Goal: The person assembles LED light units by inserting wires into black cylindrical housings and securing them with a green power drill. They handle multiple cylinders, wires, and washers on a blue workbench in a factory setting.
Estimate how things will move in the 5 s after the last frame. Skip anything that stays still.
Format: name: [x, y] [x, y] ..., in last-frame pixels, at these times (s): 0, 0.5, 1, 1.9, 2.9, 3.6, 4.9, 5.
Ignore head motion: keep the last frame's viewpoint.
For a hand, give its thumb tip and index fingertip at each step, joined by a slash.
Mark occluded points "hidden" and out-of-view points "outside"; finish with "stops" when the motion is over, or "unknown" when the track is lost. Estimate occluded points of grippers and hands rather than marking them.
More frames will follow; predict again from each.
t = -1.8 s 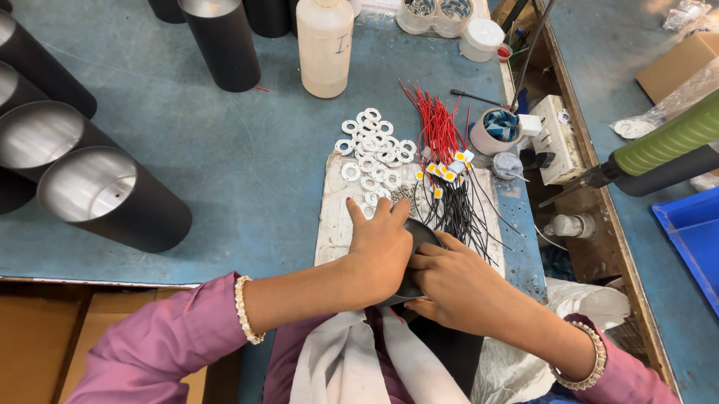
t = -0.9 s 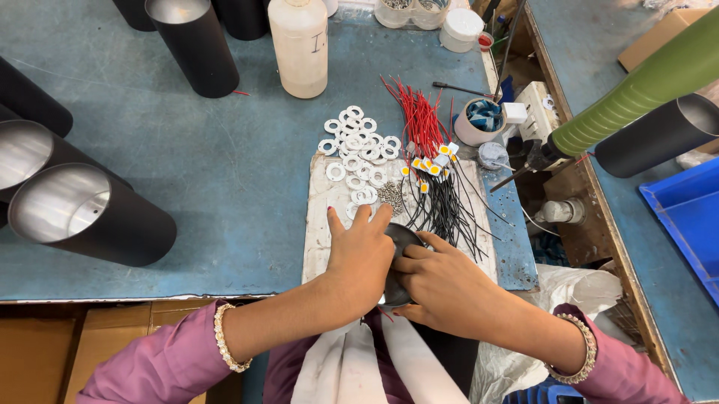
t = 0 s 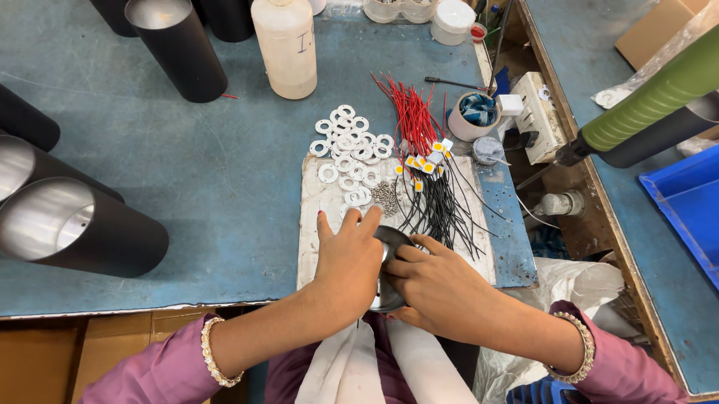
black cylindrical lamp housing: [384, 268] [384, 269] [384, 266] [381, 263] [384, 279] [388, 283] stops
left hand: [364, 279]/[364, 262] [364, 281]/[366, 266] [362, 276]/[363, 260] [366, 269]/[368, 256] [386, 327]/[360, 235] stops
right hand: [394, 321]/[401, 284] [388, 332]/[404, 292] [389, 323]/[393, 283] [395, 316]/[391, 280] [355, 183]/[366, 172] [369, 177]/[371, 167] [421, 248]/[417, 244] [430, 266]/[422, 249]

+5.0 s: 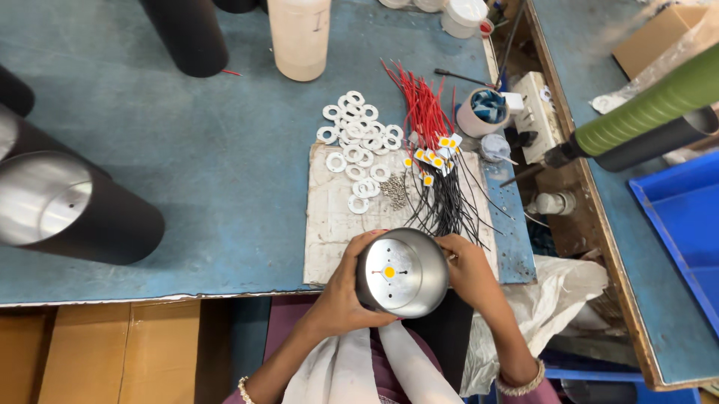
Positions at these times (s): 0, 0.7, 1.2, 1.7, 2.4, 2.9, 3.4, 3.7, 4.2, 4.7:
black cylindrical lamp housing: [402, 274] [404, 274] [404, 275] [398, 276] [408, 265] [419, 287] [418, 294] [418, 296] [422, 295] [427, 296]
white plastic ring washer: hidden hidden [479, 247] [391, 274] [395, 268] [407, 282] hidden hidden hidden hidden
left hand: [396, 319]/[375, 231] [400, 321]/[378, 232] [399, 321]/[380, 231] [399, 320]/[379, 232] [411, 313]/[380, 228] [405, 287]/[408, 271] [400, 289]/[403, 265] [401, 289]/[406, 265] stops
right hand: [436, 260]/[429, 243] [431, 272]/[428, 246] [476, 262]/[486, 229] [400, 293]/[385, 261] [433, 304]/[434, 248] [401, 316]/[399, 266] [396, 318]/[394, 265] [398, 318]/[397, 266] [399, 315]/[399, 261] [402, 315]/[402, 260]

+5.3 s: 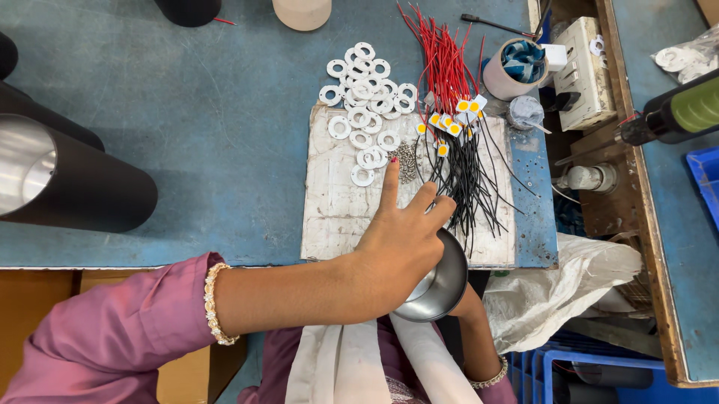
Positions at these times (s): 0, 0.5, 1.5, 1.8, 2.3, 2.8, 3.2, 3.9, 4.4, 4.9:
black cylindrical lamp housing: [426, 275] [424, 268] [415, 242] [416, 240] [412, 237] [408, 237] [405, 235] [406, 236] [417, 236] [421, 237]
green electric screwdriver: [683, 110] [683, 110] [683, 110] [683, 110] [683, 110] [683, 110] [683, 110] outside outside outside
left hand: [403, 271]/[409, 251] [413, 266]/[415, 240] [386, 244]/[396, 227] [387, 248]/[398, 225] [388, 240]/[400, 223] [385, 239]/[395, 223] [382, 238]/[393, 221] [384, 236]/[394, 221] [396, 243]/[408, 221] [415, 249]/[419, 222]
right hand: [400, 290]/[408, 233] [407, 285]/[412, 228] [420, 158]/[422, 154] [417, 160]/[419, 157] [439, 159]/[445, 155] [509, 171]/[511, 164] [510, 158]/[518, 156] [586, 195]/[609, 111] outside outside

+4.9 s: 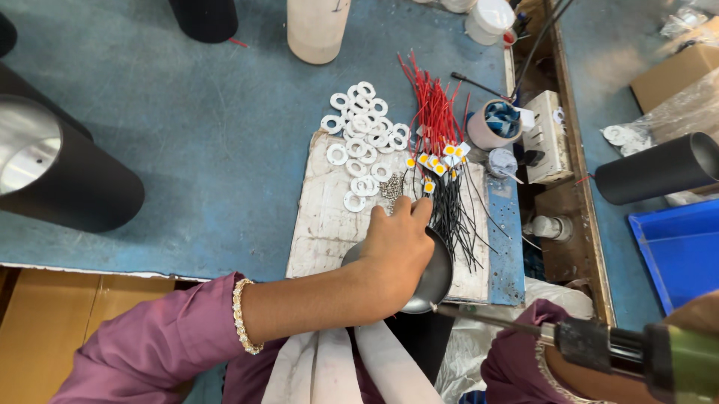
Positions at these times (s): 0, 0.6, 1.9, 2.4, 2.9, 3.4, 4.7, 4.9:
green electric screwdriver: [680, 361] [557, 291] [527, 287] [521, 279] [596, 304] outside outside outside
left hand: [397, 280]/[403, 254] [406, 274]/[410, 253] [405, 278]/[409, 255] [407, 280]/[410, 254] [396, 279]/[407, 255] [380, 271]/[392, 254] [430, 323]/[440, 305] [453, 358]/[464, 309]
right hand: outside [649, 321]/[618, 314] [622, 312]/[590, 296] [562, 289]/[533, 316] [698, 343]/[583, 265] outside outside/[647, 250] outside

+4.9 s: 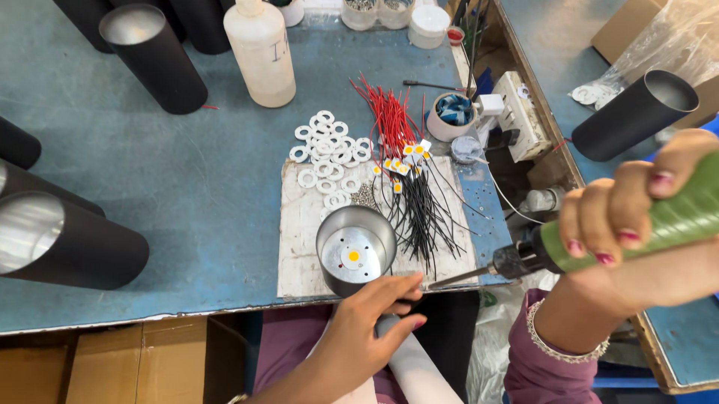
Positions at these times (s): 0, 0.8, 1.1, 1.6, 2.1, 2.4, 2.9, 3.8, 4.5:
black cylindrical lamp housing: [355, 251] [355, 251] [355, 251] [355, 251] [356, 248] [361, 249] [355, 257] [371, 258] [374, 260]
green electric screwdriver: [640, 219] [626, 241] [622, 240] [615, 235] [634, 218] [606, 206] [555, 171] [555, 181] [513, 153]
left hand: [418, 323]/[420, 274] [415, 310]/[426, 301] [414, 310]/[426, 296] [417, 314]/[431, 297] [391, 305]/[305, 238] [376, 290]/[321, 215] [352, 313]/[360, 238] [344, 272]/[350, 255] [356, 266]/[360, 252]
right hand: outside/[661, 205] outside/[662, 220] outside/[652, 214] outside/[634, 216] outside/[688, 233] [712, 163]/[656, 174] [699, 197]/[531, 177] [675, 213]/[521, 189] [605, 182]/[446, 188]

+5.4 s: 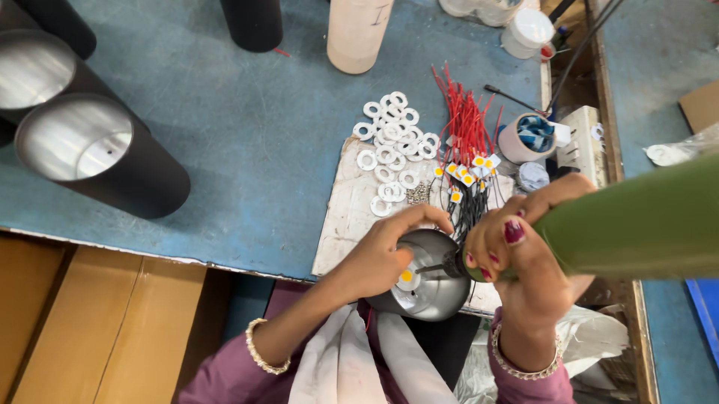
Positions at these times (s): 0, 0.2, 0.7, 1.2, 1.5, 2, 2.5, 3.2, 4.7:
black cylindrical lamp housing: [422, 275] [423, 276] [420, 288] [420, 287] [420, 284] [418, 282] [382, 287] [445, 370] [434, 39]
green electric screwdriver: [618, 228] [605, 224] [631, 274] [628, 267] [625, 265] [603, 281] [591, 200] outside outside
white plastic ring washer: [408, 277] [407, 276] [402, 287] [404, 287] [404, 285] [403, 284] [380, 295] hidden hidden
left hand: [401, 257]/[448, 227] [402, 256]/[429, 221] [400, 264]/[415, 240] [400, 264]/[410, 242] [399, 261]/[408, 242] [399, 261]/[407, 244] [364, 273]/[374, 251] [447, 332]/[470, 307] [465, 64]/outside
right hand: [521, 223]/[531, 225] [505, 226]/[517, 228] [530, 276]/[543, 267] [509, 269]/[523, 265] [505, 268]/[518, 262] [460, 271]/[484, 267] [529, 278]/[533, 261] outside/[506, 386] [370, 251]/[370, 260]

